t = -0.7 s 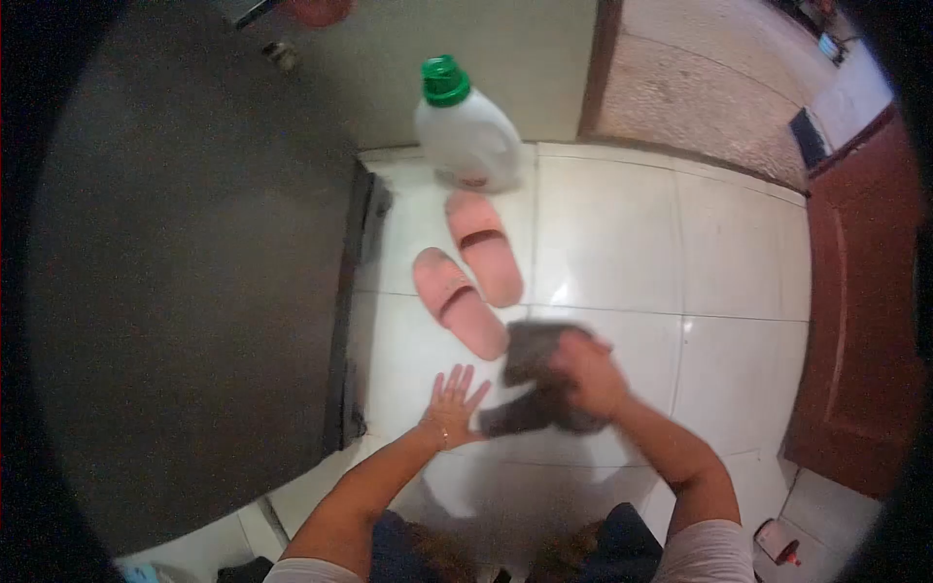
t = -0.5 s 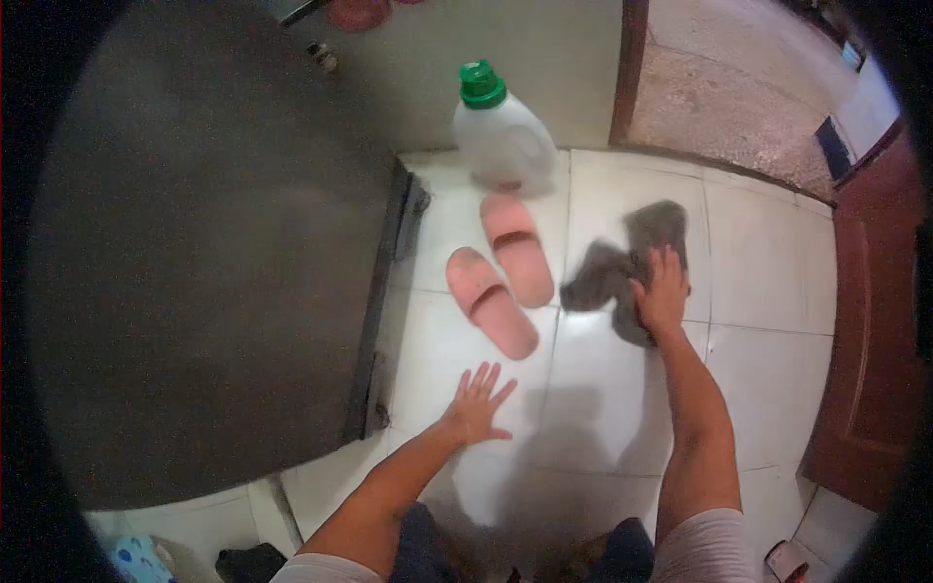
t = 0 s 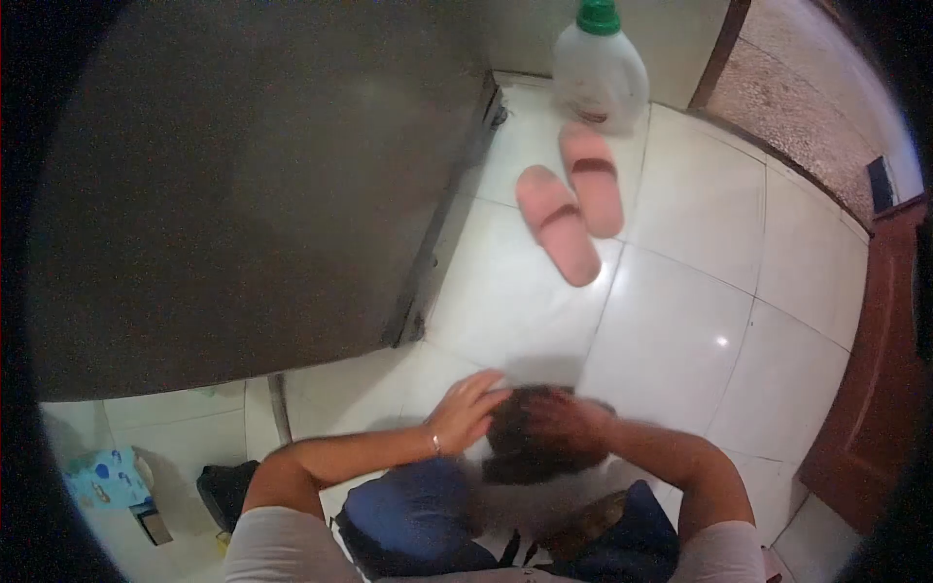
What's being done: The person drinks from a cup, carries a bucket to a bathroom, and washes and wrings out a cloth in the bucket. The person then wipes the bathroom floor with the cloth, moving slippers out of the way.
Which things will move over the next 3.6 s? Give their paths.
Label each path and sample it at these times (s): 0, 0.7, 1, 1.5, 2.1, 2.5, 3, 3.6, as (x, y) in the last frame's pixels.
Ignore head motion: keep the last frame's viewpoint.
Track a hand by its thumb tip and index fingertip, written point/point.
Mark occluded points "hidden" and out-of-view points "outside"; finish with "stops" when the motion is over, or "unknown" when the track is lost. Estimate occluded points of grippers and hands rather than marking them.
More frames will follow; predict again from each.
dark gray cloth: (542, 434) (622, 365) (713, 315) (704, 306) (521, 293) (653, 256) (675, 364) (747, 449)
pair of pink slippers: (574, 203) (574, 203) (579, 209) (561, 181) (494, 253) (503, 243) (545, 240) (600, 250)
left hand: (489, 415)/(507, 385) (509, 383)/(531, 361) (597, 259)/(583, 226) (554, 166)/(544, 158) (471, 241)/(462, 230) (487, 235)/(479, 225) (518, 256)/(500, 228) (560, 457)/(557, 418)
right hand: (557, 435)/(533, 419) (641, 381)/(644, 343) (714, 338)/(744, 319) (710, 333)/(741, 312) (535, 306)/(527, 274) (658, 288)/(675, 258) (675, 384)/(698, 350) (729, 467)/(757, 455)

